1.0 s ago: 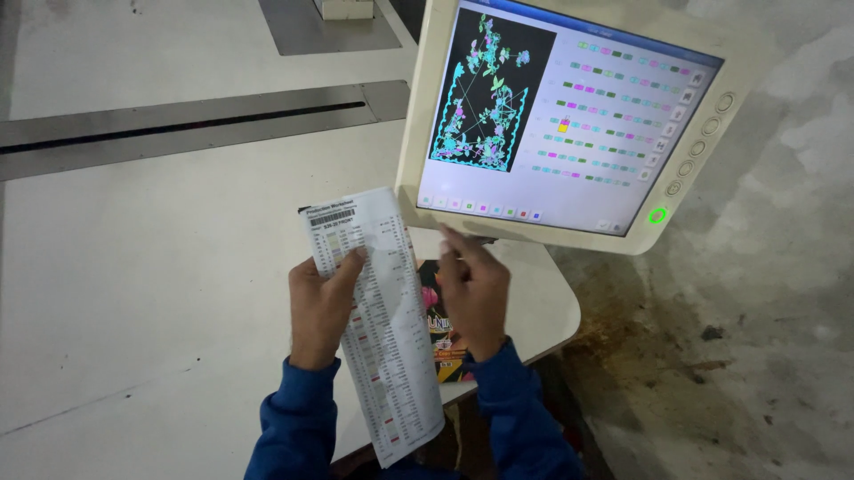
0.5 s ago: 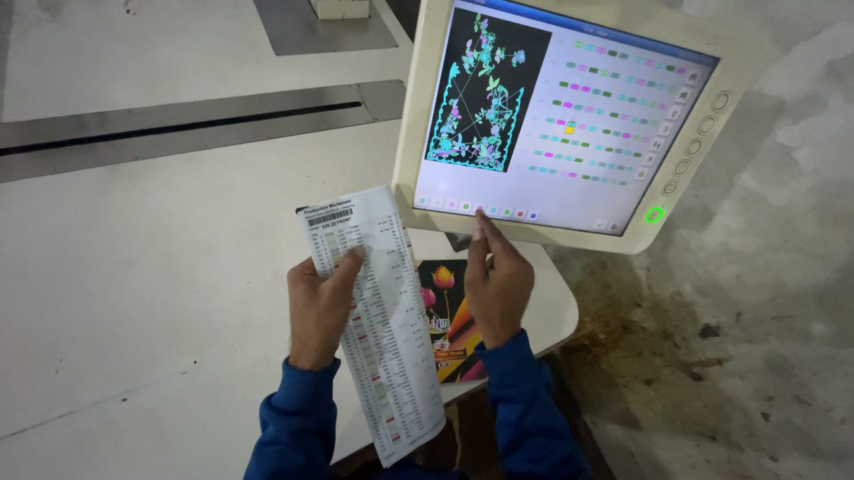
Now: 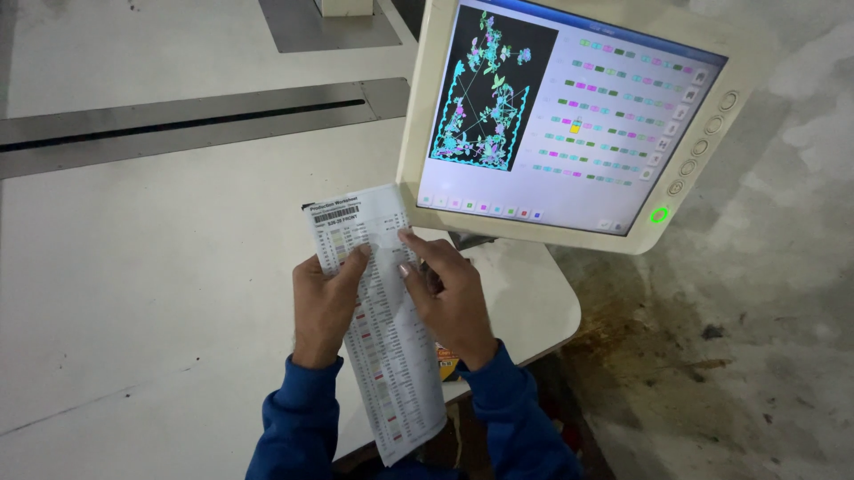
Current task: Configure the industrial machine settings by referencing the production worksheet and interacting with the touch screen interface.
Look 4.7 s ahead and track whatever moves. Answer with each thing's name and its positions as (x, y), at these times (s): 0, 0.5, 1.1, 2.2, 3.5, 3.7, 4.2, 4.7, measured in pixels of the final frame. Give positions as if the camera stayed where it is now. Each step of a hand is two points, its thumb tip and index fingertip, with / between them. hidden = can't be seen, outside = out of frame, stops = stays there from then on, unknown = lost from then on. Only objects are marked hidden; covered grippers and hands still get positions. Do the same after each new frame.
right hand: (402, 269)/(399, 232) (403, 266)/(401, 227) (428, 261)/(427, 232) (485, 243)/(485, 224) (439, 240)/(443, 212) (452, 238)/(456, 209) (417, 259)/(408, 231) (414, 260)/(402, 233)

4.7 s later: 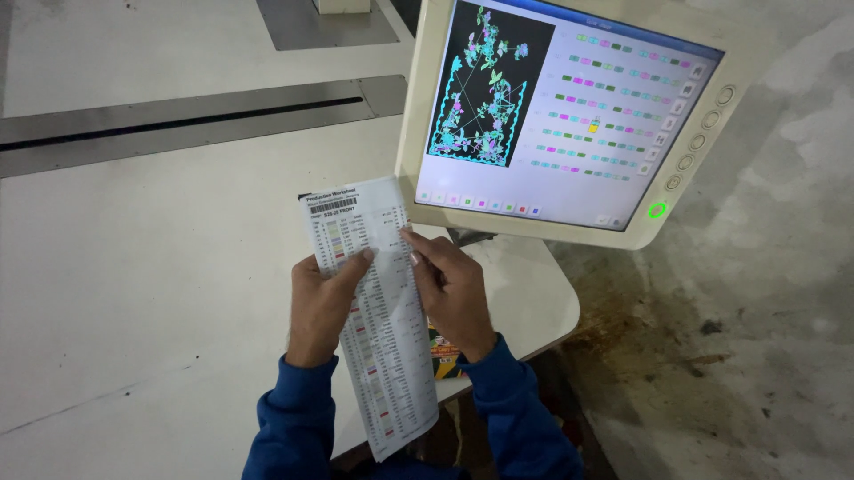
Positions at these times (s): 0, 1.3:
right hand: (413, 258)/(401, 231) (436, 240)/(433, 216)

